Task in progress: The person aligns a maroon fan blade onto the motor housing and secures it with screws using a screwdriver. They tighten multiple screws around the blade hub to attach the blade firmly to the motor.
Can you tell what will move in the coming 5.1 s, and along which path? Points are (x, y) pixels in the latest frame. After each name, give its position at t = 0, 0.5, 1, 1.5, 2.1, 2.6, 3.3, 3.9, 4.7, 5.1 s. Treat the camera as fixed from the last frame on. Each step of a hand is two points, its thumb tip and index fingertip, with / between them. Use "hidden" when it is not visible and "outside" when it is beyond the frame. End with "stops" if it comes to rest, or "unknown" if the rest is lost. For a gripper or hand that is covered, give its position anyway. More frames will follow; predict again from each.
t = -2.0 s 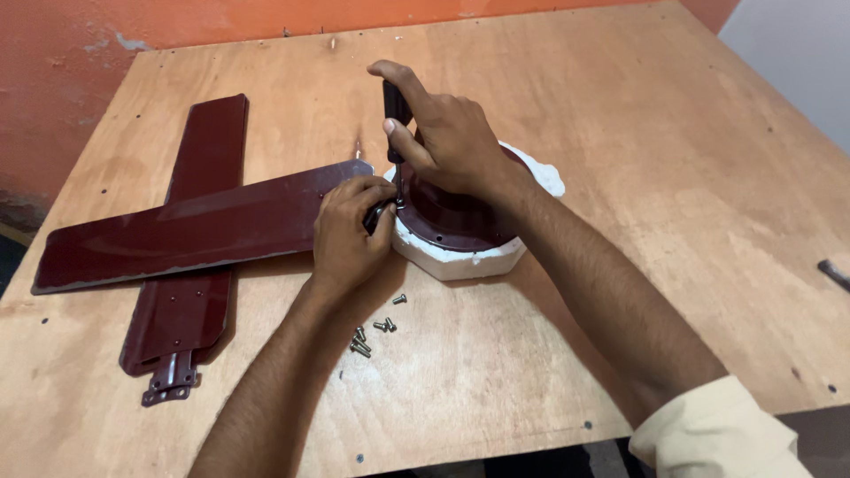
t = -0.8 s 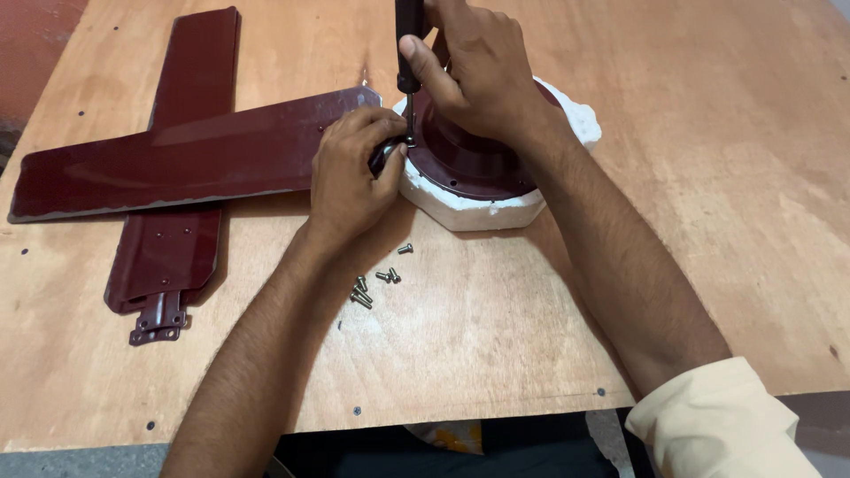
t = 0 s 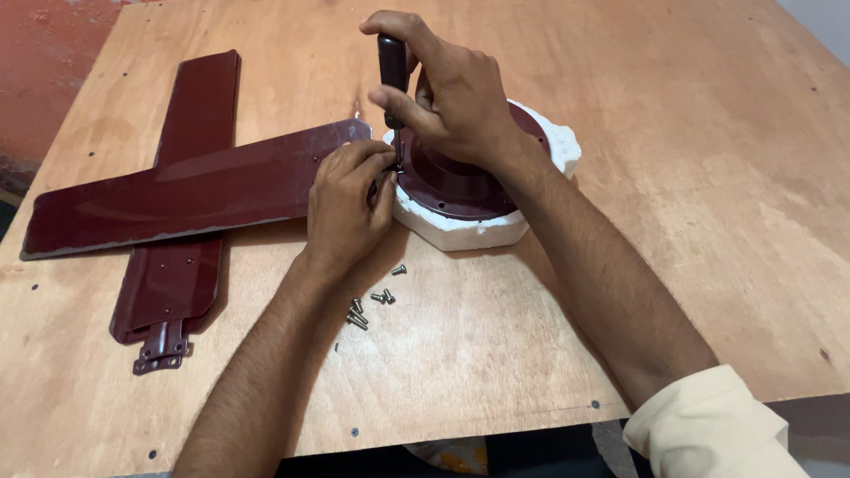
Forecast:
black screwdriver handle: (393, 77) (386, 73) (390, 78) (397, 76) (394, 77) (402, 82) (406, 79) (411, 78) (404, 75) (394, 77)
right hand: (368, 98)/(376, 24) (367, 106)/(373, 19) (380, 100)/(375, 26) (373, 104)/(380, 21) (369, 101)/(385, 26) (378, 94)/(385, 28) (367, 103)/(383, 28) (384, 100)/(388, 23) (371, 110)/(400, 9) (388, 97)/(380, 29)

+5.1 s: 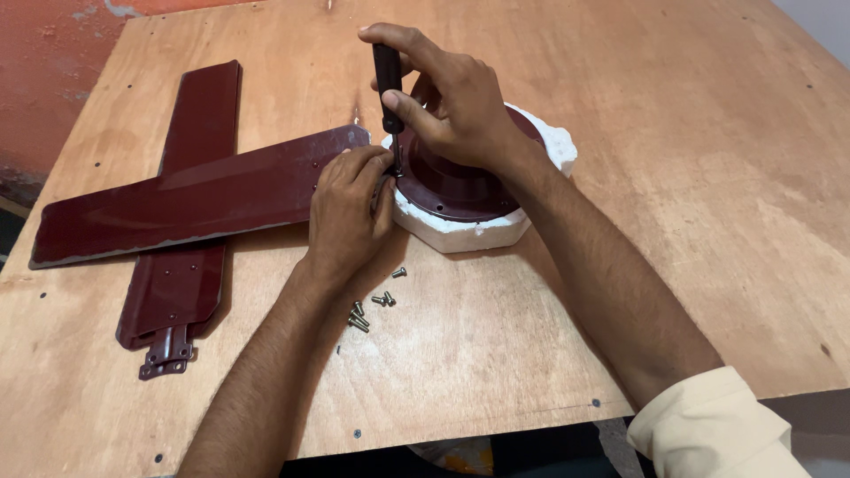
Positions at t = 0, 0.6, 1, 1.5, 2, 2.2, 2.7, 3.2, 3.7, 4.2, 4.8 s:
black screwdriver handle: (389, 82) (389, 85) (388, 82) (384, 95) (386, 91) (383, 92) (392, 86) outside (549, 132) (553, 129) (578, 78)
metal screwdriver shaft: (396, 151) (394, 153) (394, 151) (393, 157) (395, 156) (395, 157) (397, 156) (516, 49) hidden hidden hidden
right hand: (384, 101)/(375, 36) (365, 109)/(376, 31) (376, 122)/(378, 27) (383, 118)/(372, 46) (371, 129)/(383, 45) (367, 133)/(371, 38) (373, 111)/(387, 44) (521, 39)/(518, 40) (580, 58)/(567, 95) (581, 39)/(573, 86) (555, 43)/(565, 94)

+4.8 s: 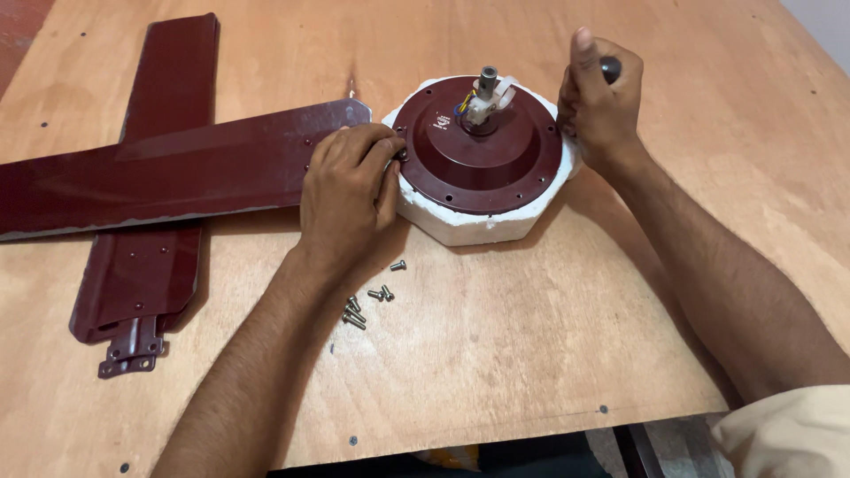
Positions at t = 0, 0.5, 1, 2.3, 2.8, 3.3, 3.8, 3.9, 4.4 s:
black screwdriver handle: (606, 74) (640, 7) (664, 41) (629, 110) (608, 120) (587, 129) (559, 141) (570, 151) (593, 96)
metal screwdriver shaft: hidden (583, 113) (583, 111) (590, 105) (577, 100) (634, 45) (503, 151) (508, 150) (517, 169)
maroon fan blade: (182, 175) (195, 178) (202, 181) stops
left hand: (395, 166)/(401, 149) (401, 170)/(407, 152) (398, 172)/(402, 155) (440, 193)/(414, 151) (508, 249)/(518, 188) (506, 249)/(520, 192) (483, 204)/(491, 179) (481, 203)/(488, 184) (482, 204)/(489, 194)
right hand: (588, 32)/(588, 90) outside/(641, 26) outside (577, 104)/(579, 99) (566, 106)/(563, 110) (648, 32)/(655, 61) (519, 127)/(501, 132) (581, 80)/(537, 101) (669, 27)/(599, 71)

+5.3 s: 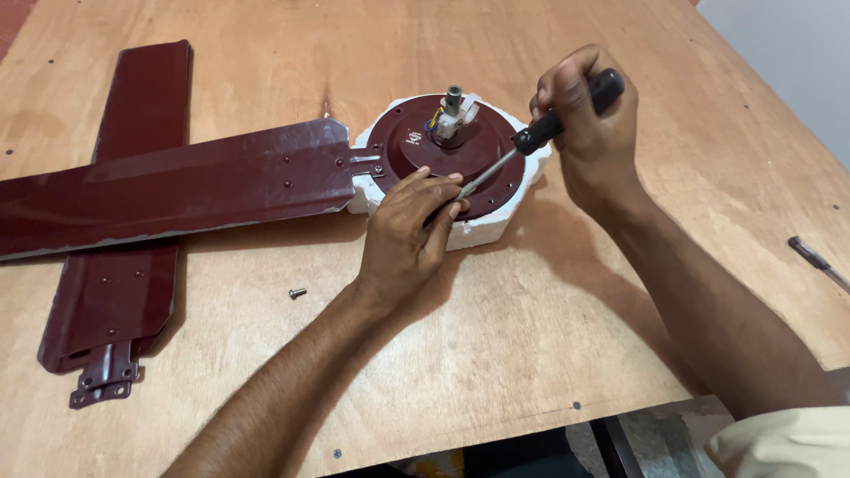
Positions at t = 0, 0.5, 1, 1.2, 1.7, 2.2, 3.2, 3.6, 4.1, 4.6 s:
black screwdriver handle: (571, 112) (558, 115) (532, 124) (494, 153) (508, 161) (509, 168) (524, 159) (511, 171) (520, 117) (531, 145)
metal screwdriver shaft: (486, 174) (480, 179) (469, 185) (452, 198) (457, 195) (462, 196) (455, 186) (456, 187) (453, 172) (463, 186)
left hand: (455, 209)/(462, 198) (452, 206)/(460, 196) (449, 205)/(460, 201) (449, 205)/(458, 201) (451, 204)/(455, 195) (456, 205)/(456, 197) (445, 202)/(440, 189) (441, 197)/(439, 192) (445, 198)/(438, 192) (311, 174)/(310, 178)
right hand: (567, 77)/(560, 93) (511, 109)/(540, 91) (488, 118)/(515, 119) (450, 148)/(481, 146) (484, 151)/(513, 139) (500, 181)/(505, 160) (504, 179)/(502, 161) (495, 175)/(500, 175) (515, 116)/(512, 129) (527, 126)/(519, 134)

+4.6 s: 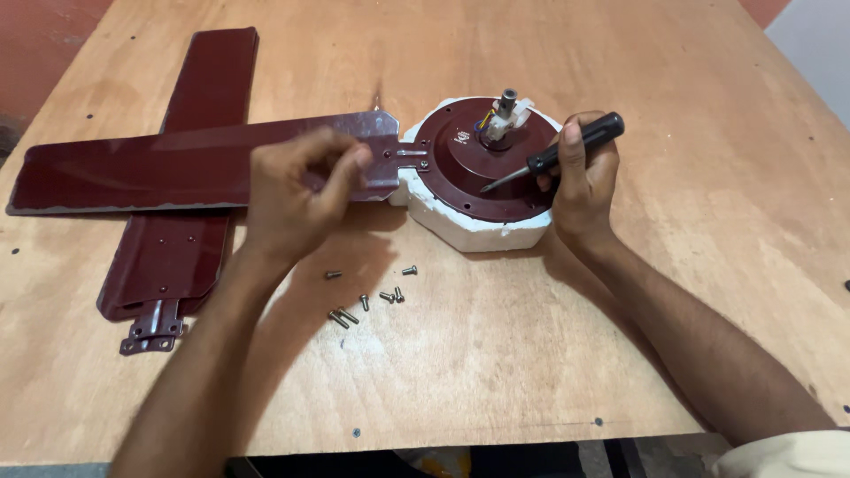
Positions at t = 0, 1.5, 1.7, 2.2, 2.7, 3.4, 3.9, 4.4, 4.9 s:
black screwdriver handle: (576, 143) (573, 138) (569, 136) (570, 137) (586, 127) (461, 49) (467, 47) (446, 45) (445, 44)
metal screwdriver shaft: (505, 179) (506, 181) (503, 181) (505, 183) (510, 150) (431, 118) stops
maroon fan blade: (207, 167) (238, 163) (231, 161) (230, 163) (227, 166) (207, 173) (214, 166) stops
left hand: (366, 155)/(363, 159) (425, 130)/(424, 119) (426, 137)/(427, 125) (425, 139)/(426, 128) (425, 139)/(428, 131) (424, 145)/(419, 135) stops
right hand: (574, 124)/(565, 133) (566, 122)/(559, 130) (560, 121)/(556, 130) (557, 124)/(555, 133) (578, 115)/(571, 120) (436, 38)/(459, 43) (439, 38)/(464, 31) (434, 62)/outside (435, 68)/outside

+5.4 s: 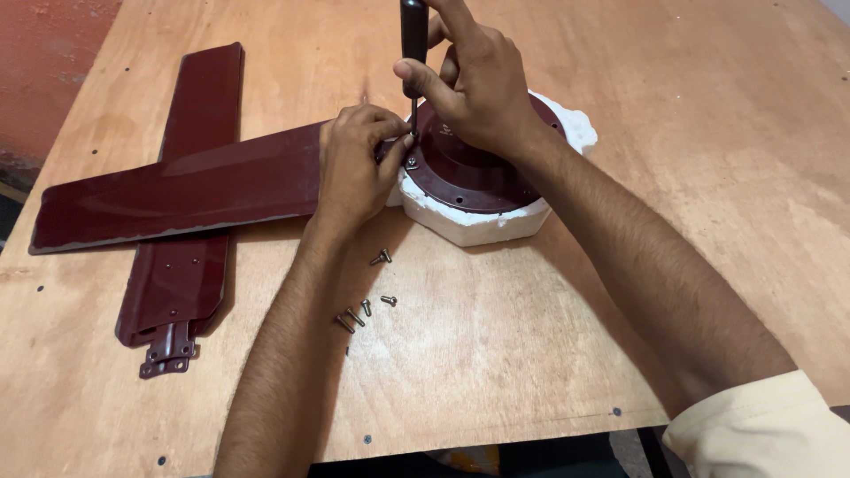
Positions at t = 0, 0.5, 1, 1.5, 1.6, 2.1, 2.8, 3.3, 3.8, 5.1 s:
black screwdriver handle: (414, 42) (420, 42) (426, 43) (423, 41) (426, 41) (428, 46) (438, 51) (440, 53) (439, 49) (430, 50)
maroon fan blade: (203, 186) (205, 184) (202, 184) (203, 183) (204, 184) (202, 186) (202, 191) (206, 192) (200, 199) (197, 202)
right hand: (400, 67)/outside (394, 70)/outside (399, 76)/outside (404, 74)/outside (394, 71)/outside (401, 77)/outside (419, 70)/outside (421, 68)/outside (419, 70)/outside (409, 81)/(446, 0)

